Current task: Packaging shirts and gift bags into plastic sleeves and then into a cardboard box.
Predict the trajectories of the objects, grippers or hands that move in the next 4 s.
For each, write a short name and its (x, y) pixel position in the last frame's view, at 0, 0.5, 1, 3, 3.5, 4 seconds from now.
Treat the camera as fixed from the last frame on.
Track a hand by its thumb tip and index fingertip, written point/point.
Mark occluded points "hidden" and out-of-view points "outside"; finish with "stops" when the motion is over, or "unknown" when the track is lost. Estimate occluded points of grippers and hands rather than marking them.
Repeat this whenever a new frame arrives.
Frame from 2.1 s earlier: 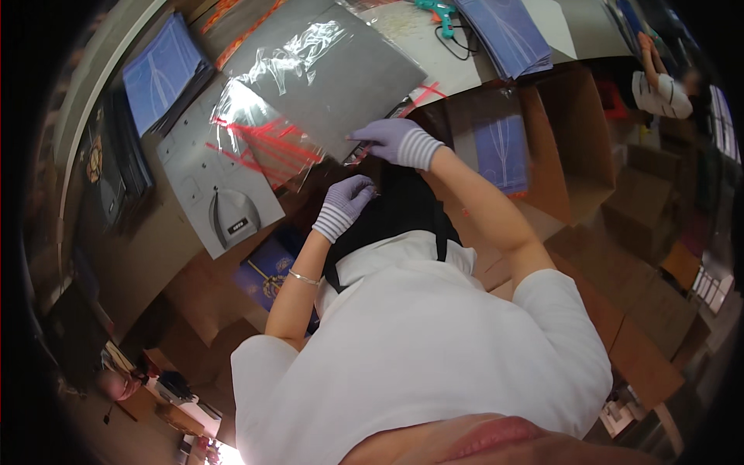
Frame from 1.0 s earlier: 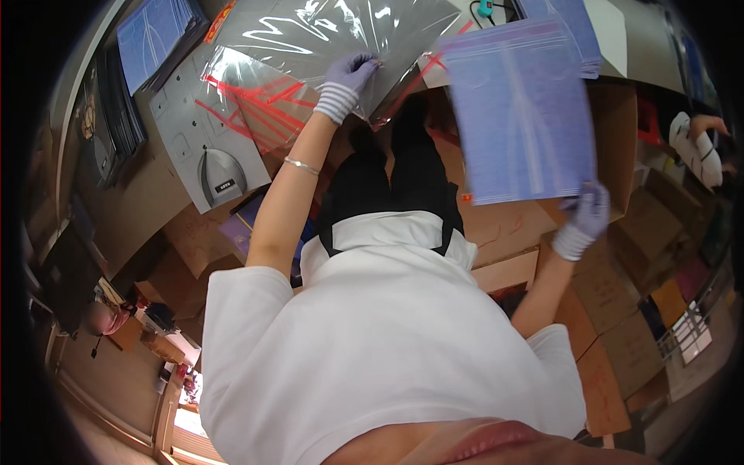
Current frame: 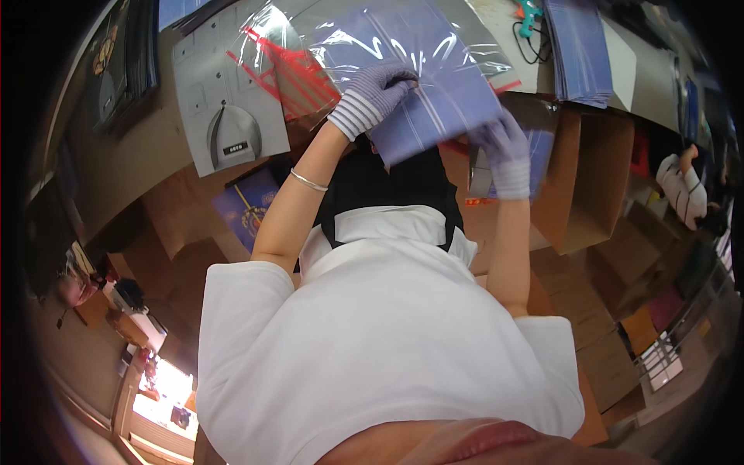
gray paper shirt in clear sleeve: (401, 46) (393, 71) (393, 74) (526, 163) (521, 156) (506, 157)
light blue paper trousers: (407, 76) (385, 43) (386, 54) hidden hidden hidden
left hand: (410, 85)/(411, 79) (338, 127)/(348, 132) (342, 124)/(347, 124) (295, 92)/(302, 80) (240, 60)/(240, 55) (252, 123)/(234, 135)
right hand: (494, 123)/(488, 110) (408, 132)/(403, 121) (389, 128)/(389, 119) (514, 170)/(512, 158) (449, 170)/(453, 156) (498, 154)/(519, 151)

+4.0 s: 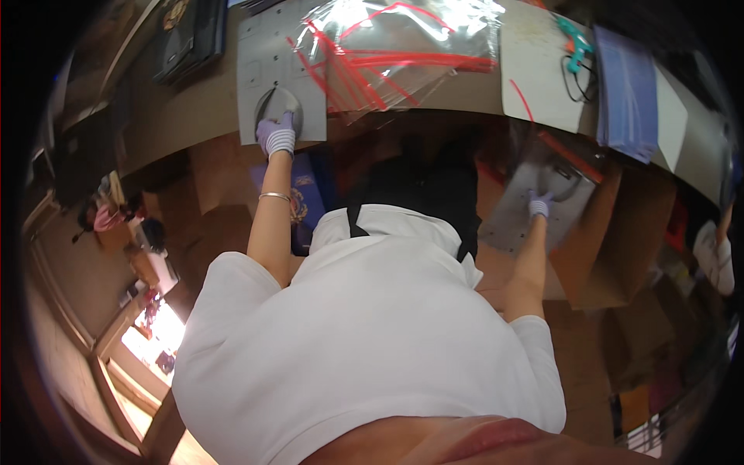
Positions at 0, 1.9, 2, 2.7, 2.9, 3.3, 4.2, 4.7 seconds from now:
gray paper shirt: (279, 76) (492, 131) (494, 131) (472, 166) (494, 141) (491, 139) (461, 117) (462, 108)
clear plastic sleeve with red strip: (407, 29) (407, 29) (407, 29) (431, 16) (423, 16) (419, 20) (444, 31) (457, 37)
left hand: (294, 110)/(278, 117) (405, 19)/(410, 22) (400, 6)/(406, 9) (409, 39)/(408, 33) (373, 55)/(371, 45) (364, 60)/(362, 56) (383, 49)/(386, 50) (389, 54)/(390, 53)
right hand: (532, 193)/(554, 194) (516, 241)/(526, 227) (515, 240)/(524, 225) (537, 235)/(542, 229) (543, 218)/(547, 210) (540, 214)/(541, 207) (475, 201)/(472, 212) (530, 41)/(533, 39)

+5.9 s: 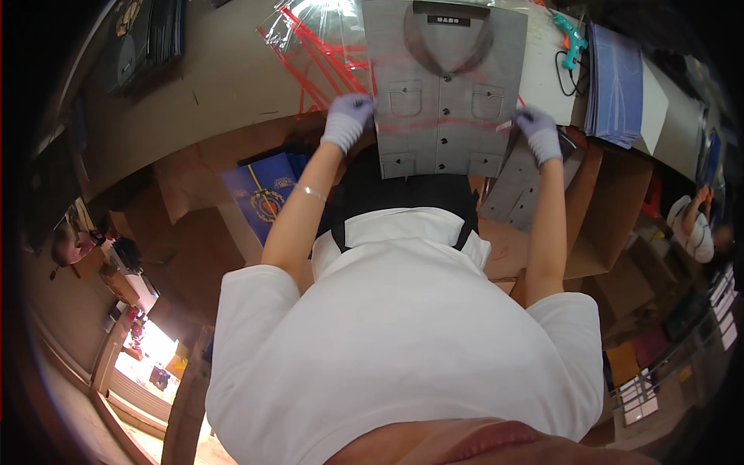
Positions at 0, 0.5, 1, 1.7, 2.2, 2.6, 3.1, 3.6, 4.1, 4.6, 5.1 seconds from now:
gray paper shirt: (445, 93) (438, 72) (497, 79) (417, 23) (436, 16) (453, 65) (432, 67) (433, 75) (418, 74) (409, 54) (407, 71)
clear plastic sleeve with red strip: (445, 64) (439, 65) (496, 76) (412, 23) (434, 16) (451, 63) (432, 66) (435, 74) (420, 73) (410, 54) (404, 63)
light blue paper trousers: (617, 84) (617, 84) (617, 84) (617, 84) (601, 168) (489, 90) (441, 53) (438, 63) (420, 65) (400, 47) (419, 111)
left hand: (373, 105)/(372, 106) (401, 106)/(403, 87) (366, 171)/(367, 161) (426, 92)/(427, 81) (478, 50)/(477, 47) (486, 99)/(487, 93) (358, 118)/(366, 121) (374, 110)/(380, 107) (357, 113)/(371, 119) (294, 83)/(322, 66) (347, 143)/(351, 100)
right hand: (517, 116)/(518, 113) (487, 153)/(483, 158) (512, 154)/(499, 130) (595, 132)/(585, 139) (539, 213)/(535, 204) (485, 132)/(474, 121) (435, 126)/(436, 118) (378, 122)/(382, 112) (517, 198)/(517, 189) (502, 91)/(490, 91) (444, 163)/(448, 147)

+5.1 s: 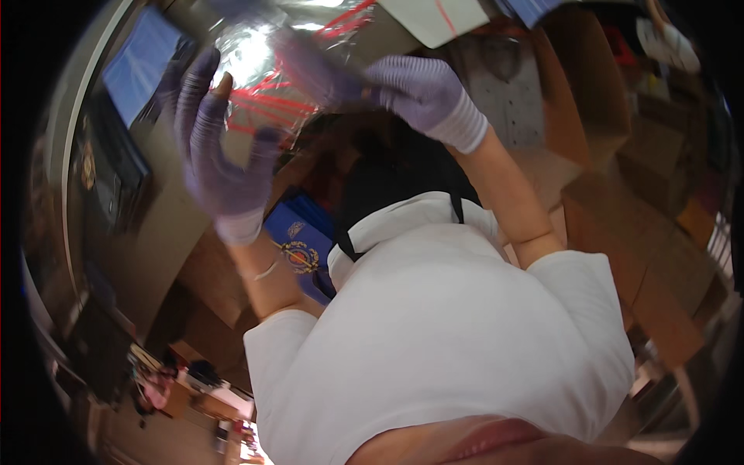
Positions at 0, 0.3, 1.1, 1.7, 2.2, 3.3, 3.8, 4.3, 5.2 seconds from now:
gray paper shirt: (296, 52) (436, 136) (497, 84) (487, 98) (495, 113) (549, 194) (495, 93) (506, 91) (585, 107)
clear plastic sleeve with red strip: (296, 52) (436, 136) (497, 84) (487, 98) (495, 113) (549, 194) (495, 93) (506, 91) (585, 107)
light blue paper trousers: (305, 58) (402, 58) (484, 73) (480, 93) (492, 110) hidden hidden hidden (578, 130)
stack of packaged paper shirts: hidden hidden (495, 98) (490, 96) (497, 105) (522, 102) (499, 57) (506, 53) (590, 88)
left hand: (263, 109)/(241, 75) (401, 144)/(426, 122) (452, 77)/(416, 79) (443, 107)/(435, 110) (465, 120)/(447, 114) (441, 135)/(443, 132) (431, 83)/(426, 77) (461, 73)/(451, 64) (557, 94)/(529, 74)
right hand: (379, 97)/(370, 82) (509, 154)/(513, 131) (518, 76)/(525, 63) (521, 89)/(512, 82) (528, 111)/(517, 106) (561, 140)/(554, 124) (534, 88)/(528, 78) (539, 89)/(530, 83) (579, 153)/(574, 143)

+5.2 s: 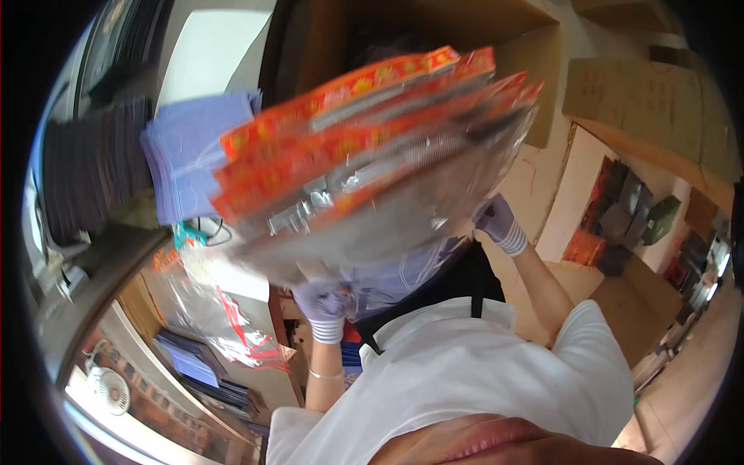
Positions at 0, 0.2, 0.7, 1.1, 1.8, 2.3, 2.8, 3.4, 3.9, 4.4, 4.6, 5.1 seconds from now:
gray paper shirt: (389, 227) (435, 95) (457, 74) (463, 86) (453, 76) (447, 79) (447, 79) (447, 79) (447, 79) (447, 79) (447, 79) hidden
clear plastic sleeve with red strip: (389, 227) (435, 95) (457, 74) (463, 86) (453, 76) (447, 79) (447, 79) (447, 79) (447, 79) (447, 79) (447, 79) hidden
light blue paper trousers: (401, 276) (435, 169) (448, 95) (454, 98) (459, 83) (455, 80) (455, 80) (455, 80) (455, 80) (455, 80) (455, 80) hidden
stack of packaged paper shirts: (378, 174) (435, 74) (458, 71) (462, 84) (452, 74) (447, 78) (447, 78) (447, 78) (447, 78) (447, 78) (447, 78) hidden
bunch of red plastic strips: hidden hidden hidden hidden (387, 45) (387, 45) (387, 45) (436, 63) (405, 56) (433, 37) (439, 137) (346, 360)
red plastic strip: hidden hidden hidden hidden (482, 87) (482, 87) (482, 87) (482, 87) (466, 98) (451, 64) (418, 134) (410, 238)
left hand: (337, 287)/(316, 262) (357, 156)/(305, 126) (420, 50)/(412, 54) (429, 61)/(419, 66) (428, 73)/(416, 63) (365, 69)/(357, 57) (359, 69)/(357, 71) (431, 84)/(438, 84) (398, 76)/(397, 77) (460, 105)/(461, 107) (484, 160)/(491, 163) (374, 325)/(369, 322)
right hand: (465, 226)/(462, 198) (538, 147)/(528, 122) (487, 87)/(504, 91) (482, 90)/(499, 90) (449, 126)/(452, 131) (410, 84)/(409, 81) (394, 66)/(390, 62) (449, 92)/(450, 95) (474, 95)/(475, 98) (439, 99)/(435, 100) (432, 125)/(425, 126) (431, 257)/(425, 250)

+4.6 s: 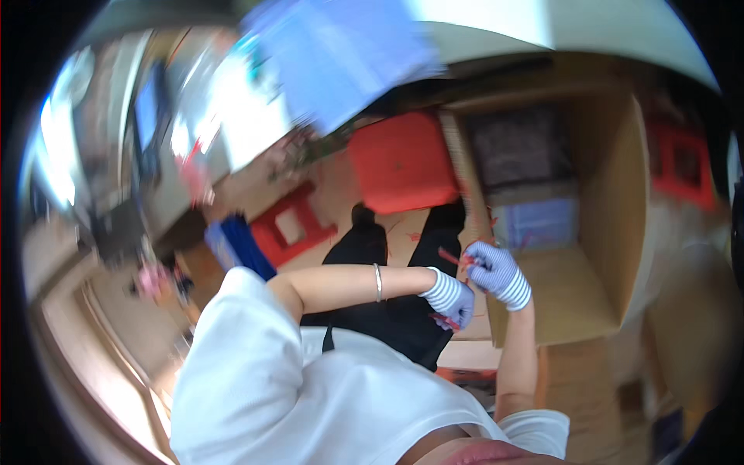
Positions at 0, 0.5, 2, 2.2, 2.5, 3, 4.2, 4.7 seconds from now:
bunch of red plastic strips: (445, 321) (227, 263) hidden hidden hidden hidden hidden hidden
red plastic strip: (456, 258) (362, 257) hidden hidden hidden hidden hidden hidden
stack of royal blue paper shirts: (238, 246) (238, 246) (243, 262) (231, 279) (178, 230) (192, 171) (158, 190) (158, 190)
royal blue paper shirt with gold emblem: hidden (210, 261) (211, 263) (195, 278) (143, 244) (162, 181) (139, 191) (130, 216)
left hand: (455, 320)/(455, 326) (273, 256)/(273, 250) (239, 273)/(243, 270) (233, 304)/(236, 300) (178, 250)/(180, 246) (182, 198)/(182, 196) (151, 175)/(151, 172) (106, 201)/(104, 193)
right hand: (470, 267)/(468, 259) (355, 282)/(360, 271) (249, 251)/(249, 253) (230, 272)/(227, 277) (178, 228)/(177, 235) unknown

